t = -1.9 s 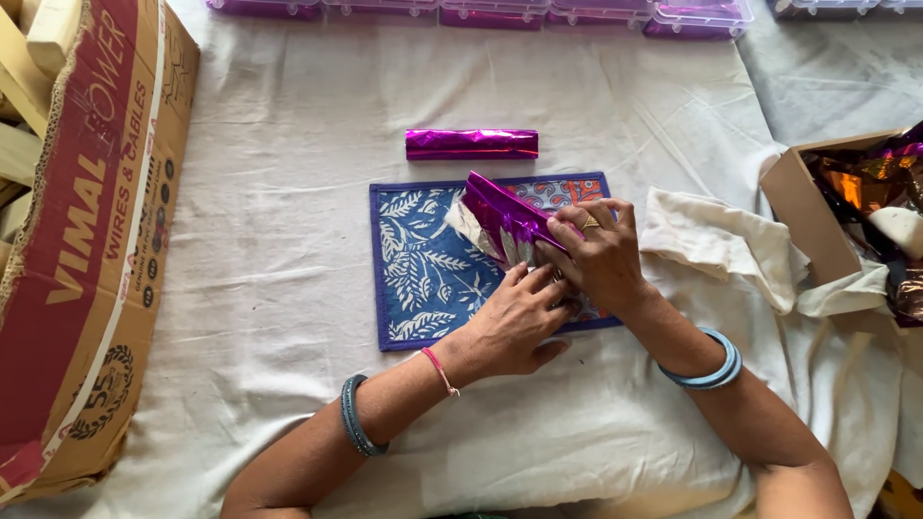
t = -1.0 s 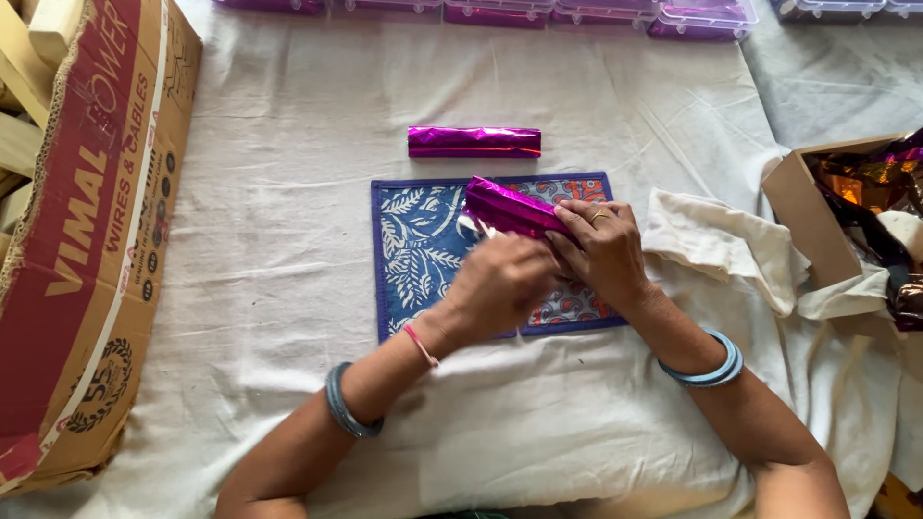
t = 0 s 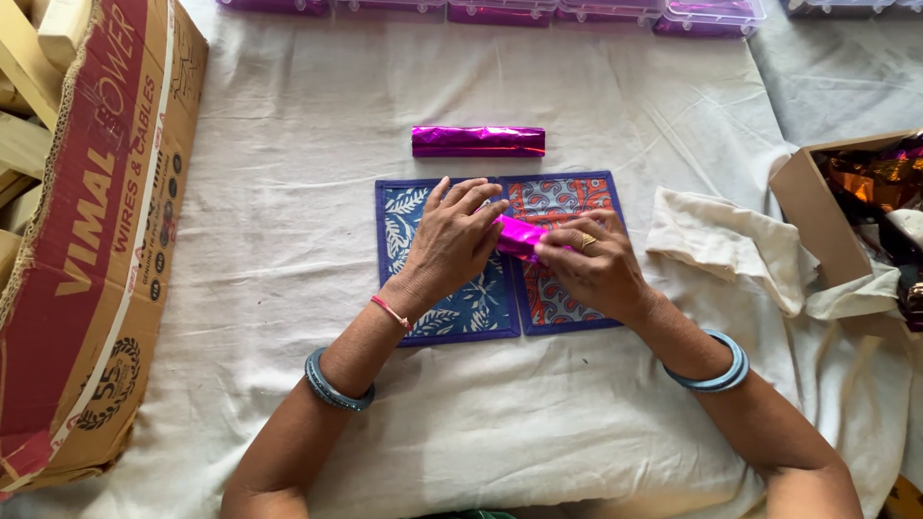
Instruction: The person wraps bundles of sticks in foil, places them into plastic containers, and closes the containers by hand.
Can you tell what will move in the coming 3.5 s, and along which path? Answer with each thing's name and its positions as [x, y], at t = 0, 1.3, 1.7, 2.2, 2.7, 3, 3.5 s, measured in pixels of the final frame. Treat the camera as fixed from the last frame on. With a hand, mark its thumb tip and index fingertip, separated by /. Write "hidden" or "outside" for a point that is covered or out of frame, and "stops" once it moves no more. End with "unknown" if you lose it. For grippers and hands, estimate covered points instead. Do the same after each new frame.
magenta foil-wrapped bundle: [519, 238] [522, 240] [577, 207] [607, 144] [593, 129] stops
left hand: [498, 227]/[506, 202] [494, 240]/[490, 190] [496, 229]/[489, 184] [496, 241]/[492, 205] [495, 242]/[491, 206] [492, 241]/[490, 206] [488, 254]/[487, 212]
right hand: [544, 259]/[539, 246] [540, 264]/[541, 226] [596, 227]/[595, 193] [625, 159]/[630, 137] [622, 141]/[628, 113] [631, 191]/[639, 161] [630, 204]/[640, 181]

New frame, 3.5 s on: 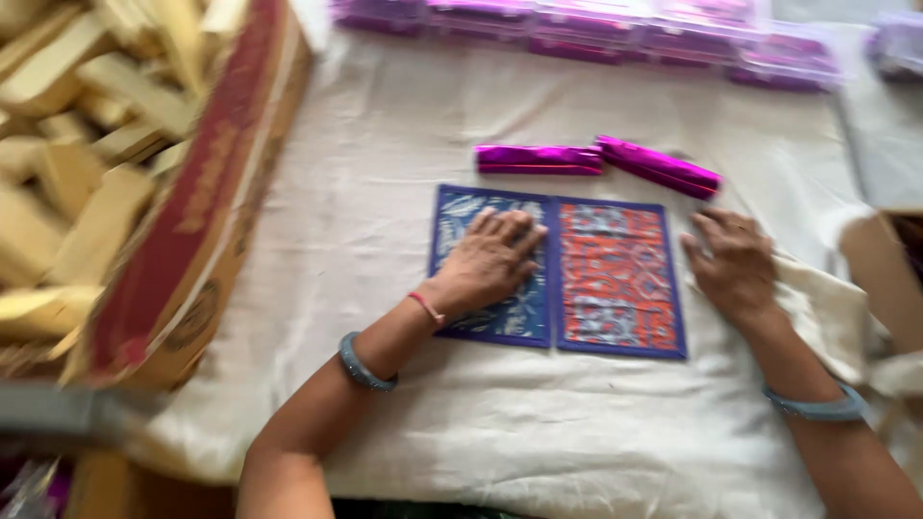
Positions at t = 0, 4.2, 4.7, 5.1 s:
white wiping cloth: [800, 306] [752, 277] [828, 344] [849, 340]
clear hinged plastic container: hidden hidden [556, 260] [597, 256]
right hand: [686, 241]/[699, 220] [717, 278]/[770, 230] [706, 275]/[704, 250] [710, 274]/[712, 253]

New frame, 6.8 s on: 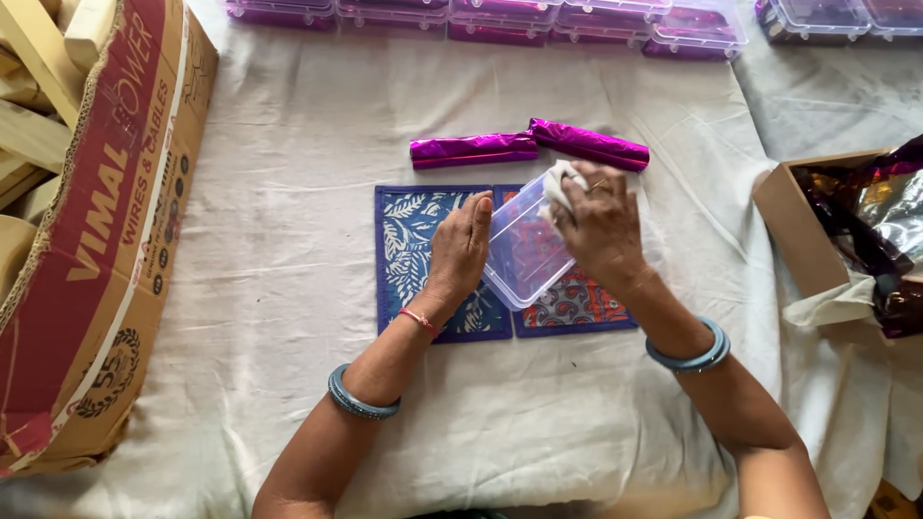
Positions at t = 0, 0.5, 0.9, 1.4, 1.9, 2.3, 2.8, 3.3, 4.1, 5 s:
white wiping cloth: [561, 186] [559, 182] [584, 186] [517, 201] [576, 231] [525, 197] [616, 201] [615, 200] [610, 249] [610, 252]
clear hinged plastic container: [537, 239] [532, 241] [542, 226] [547, 229] [543, 234] [553, 234] [554, 232] [552, 233] [555, 225] [511, 231]
left hand: [485, 201]/[488, 196] [494, 207]/[485, 187] [557, 268]/[517, 190] [484, 210]/[470, 172] [506, 223]/[490, 189] [508, 223]/[492, 191] [513, 225]/[497, 193] [551, 305]/[544, 220] [528, 226]/[513, 202] [445, 171]/[471, 168]
right hand: [543, 212]/[556, 184] [543, 207]/[560, 178] [578, 187]/[590, 174] [508, 227]/[519, 198] [571, 260]/[571, 226] [537, 217]/[528, 191] [615, 202]/[611, 184] [618, 204]/[614, 190] [599, 221]/[623, 187] [604, 287]/[598, 242]

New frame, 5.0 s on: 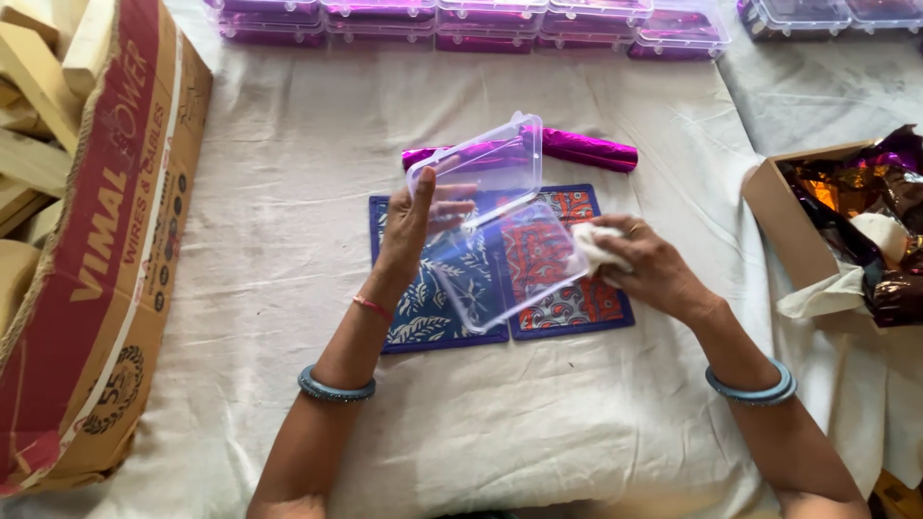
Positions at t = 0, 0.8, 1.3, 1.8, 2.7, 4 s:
white wiping cloth: [597, 248] [448, 205] [527, 150] [451, 250] [494, 221] [531, 180]
clear hinged plastic container: [498, 231] [499, 243] [510, 240] [501, 234] [502, 241] [513, 243]
left hand: [430, 175]/[456, 171] [398, 185]/[466, 165] [433, 194]/[483, 179] [408, 187]/[463, 171] [422, 184]/[463, 169] [426, 187]/[469, 167]
right hand: [593, 282]/[584, 238] [456, 233]/[448, 197] [523, 170]/[533, 142] [470, 261]/[447, 241] [502, 244]/[497, 232] [530, 196]/[535, 171]

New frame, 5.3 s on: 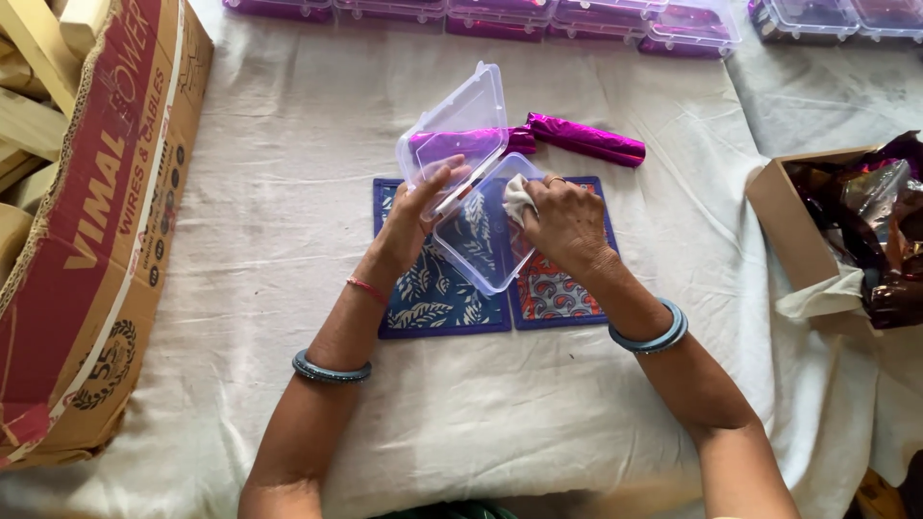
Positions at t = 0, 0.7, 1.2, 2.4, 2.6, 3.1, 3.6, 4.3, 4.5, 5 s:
white wiping cloth: [518, 199] [484, 234] [515, 209] [493, 248] [509, 220] [519, 223] [528, 225] [538, 221] [529, 191] [621, 247]
clear hinged plastic container: [473, 195] [492, 174] [502, 169] [488, 169] [493, 171] [510, 169] [525, 176] [512, 181] [511, 186] [537, 213]
left hand: [443, 172]/[459, 158] [464, 163]/[485, 142] [483, 166]/[502, 146] [453, 161]/[485, 145] [460, 166]/[488, 148] [485, 181]/[501, 155] [509, 196]/[522, 169] [496, 196]/[505, 163] [490, 193]/[498, 162] [510, 213]/[513, 178]
right hand: [523, 205]/[529, 188] [484, 223]/[479, 199] [518, 205]/[521, 169] [501, 240]/[483, 226] [520, 207]/[513, 180] [498, 216]/[487, 203] [533, 218]/[536, 205] [532, 235]/[526, 212] [547, 196]/[535, 175] [544, 229]/[550, 220]

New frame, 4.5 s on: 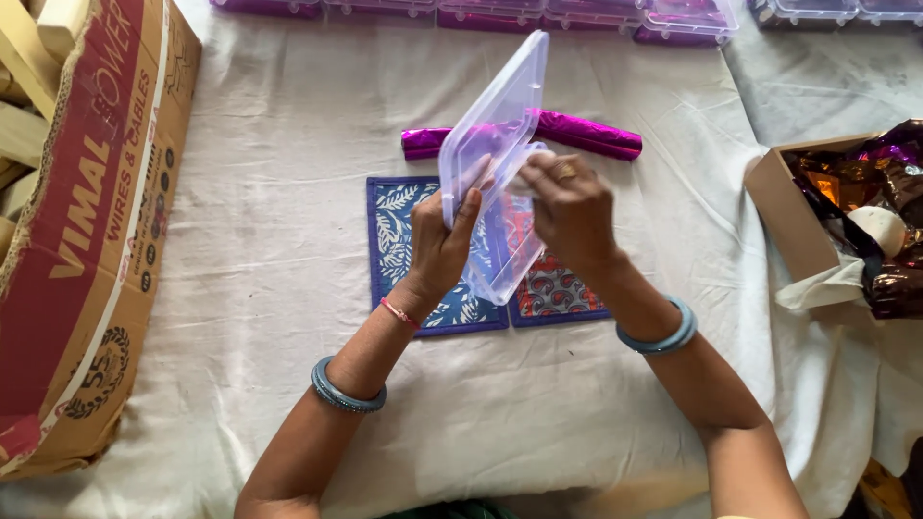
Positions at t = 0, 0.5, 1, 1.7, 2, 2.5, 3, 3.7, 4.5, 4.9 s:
white wiping cloth: [521, 185] [616, 239] [577, 229] [517, 215] [526, 262] [568, 191] [482, 240] [540, 200] [507, 296] [532, 254]
clear hinged plastic container: [500, 180] [527, 208] [520, 170] [473, 163] [528, 174] [407, 157] [396, 154] [455, 168] [553, 237] [491, 193]
left hand: [479, 189]/[487, 156] [500, 209]/[503, 173] [497, 200]/[503, 178] [462, 167]/[466, 145] [505, 192]/[505, 167] [359, 160]/[377, 137] [344, 164]/[362, 140] [400, 157]/[426, 139] [503, 210]/[526, 197] [448, 179]/[469, 174]
right hand: [538, 189]/[526, 168] [538, 222]/[543, 213] [498, 243]/[499, 224] [519, 215]/[509, 192] [520, 227]/[525, 213] [567, 157]/[564, 143] [478, 250]/[481, 221] [587, 170]/[561, 149] [488, 292]/[469, 251] [538, 215]/[513, 206]

